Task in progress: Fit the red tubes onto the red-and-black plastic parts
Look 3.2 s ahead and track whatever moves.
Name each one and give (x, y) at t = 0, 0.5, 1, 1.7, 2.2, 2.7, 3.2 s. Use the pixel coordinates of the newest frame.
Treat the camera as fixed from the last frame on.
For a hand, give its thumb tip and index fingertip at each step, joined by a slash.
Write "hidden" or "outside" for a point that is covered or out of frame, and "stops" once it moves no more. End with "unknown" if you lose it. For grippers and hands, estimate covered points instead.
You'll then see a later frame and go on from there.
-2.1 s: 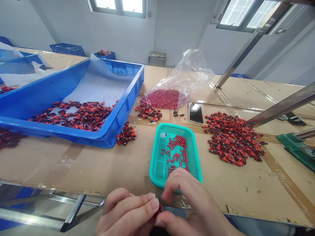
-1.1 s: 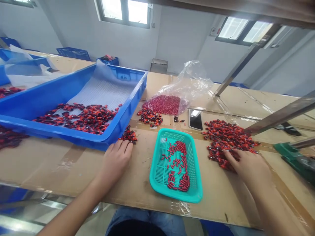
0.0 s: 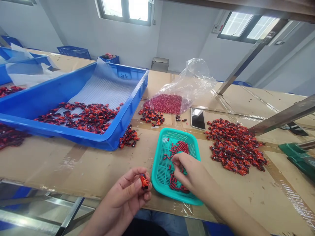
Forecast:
red-and-black plastic part: (144, 182) (155, 204) (164, 229) (177, 199) hidden hidden hidden
red-and-black plastic part: hidden hidden hidden hidden hidden (140, 171) (142, 198)
left hand: (142, 181)/(144, 172) (154, 201)/(147, 198) (164, 234)/(151, 205) (158, 187)/(148, 192) (134, 147)/(138, 147) (142, 170)/(146, 167) (142, 197)/(147, 190)
right hand: (177, 166)/(172, 168) (166, 220)/(160, 215) outside/(154, 203) (179, 206)/(174, 183) unknown

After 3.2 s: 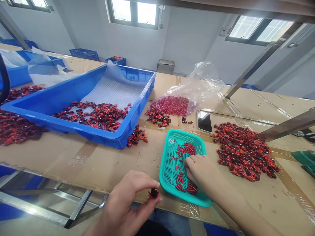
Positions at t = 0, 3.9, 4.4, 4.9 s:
red-and-black plastic part: hidden hidden (148, 156) (160, 184)
left hand: (153, 192)/(159, 186) (132, 148)/(140, 144) (146, 156)/(152, 153) (158, 185)/(152, 186)

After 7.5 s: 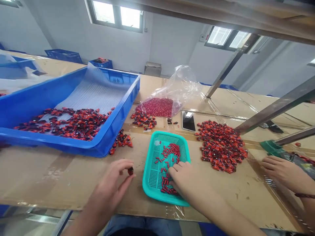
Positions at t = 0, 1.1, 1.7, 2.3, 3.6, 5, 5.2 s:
red-and-black plastic part: (130, 170) (147, 210) (149, 221) (165, 232) hidden hidden hidden
red-and-black plastic part: hidden hidden hidden hidden (128, 193) hidden (201, 159)
left hand: (131, 173)/(132, 166) (136, 205)/(147, 202) (138, 215)/(152, 219) unknown
right hand: (173, 177)/(171, 177) (150, 215)/(152, 221) (146, 220)/(156, 212) (173, 235)/(165, 217) (177, 179)/(179, 184) unknown

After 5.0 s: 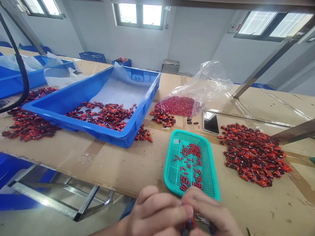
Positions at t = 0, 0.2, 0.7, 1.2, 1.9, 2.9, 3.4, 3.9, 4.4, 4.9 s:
red-and-black plastic part: hidden hidden hidden (164, 167) (178, 196) (186, 207) hidden hidden hidden hidden
red-and-black plastic part: hidden hidden hidden hidden hidden hidden hidden hidden (166, 172) (171, 196)

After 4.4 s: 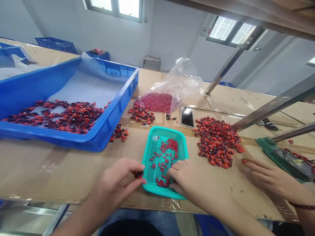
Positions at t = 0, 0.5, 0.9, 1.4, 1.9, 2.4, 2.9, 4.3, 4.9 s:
red-and-black plastic part: (138, 174) (139, 202) (145, 209) (150, 211) (159, 226) (160, 213) (162, 220) hidden hidden
red-and-black plastic part: hidden hidden hidden hidden hidden hidden hidden (131, 158) (138, 192)
left hand: (143, 174)/(142, 170) (156, 211)/(138, 204) (159, 217)/(145, 210) (149, 201)/(157, 203) (151, 226)/outside (157, 216)/(158, 224) (152, 217)/(147, 235) (133, 159)/(133, 156) (136, 192)/(138, 186)
right hand: (170, 182)/(171, 182) (171, 177)/(171, 180) (169, 177)/(169, 181) (156, 212)/(157, 217) outside (158, 229)/(149, 218) (157, 235)/(153, 227) (159, 182)/(156, 184) (163, 179)/(162, 179)

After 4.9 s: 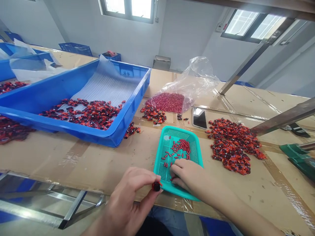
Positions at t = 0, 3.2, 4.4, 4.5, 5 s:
red-and-black plastic part: hidden hidden (145, 166) (144, 165) (147, 186)
left hand: (154, 186)/(158, 180) (129, 141)/(133, 147) (140, 170)/(148, 170) (140, 168)/(147, 170) (148, 185)/(157, 186)
right hand: (175, 178)/(174, 178) (220, 146)/(227, 154) (184, 177)/(184, 180) (184, 176)/(183, 179) (177, 196)/(173, 199)

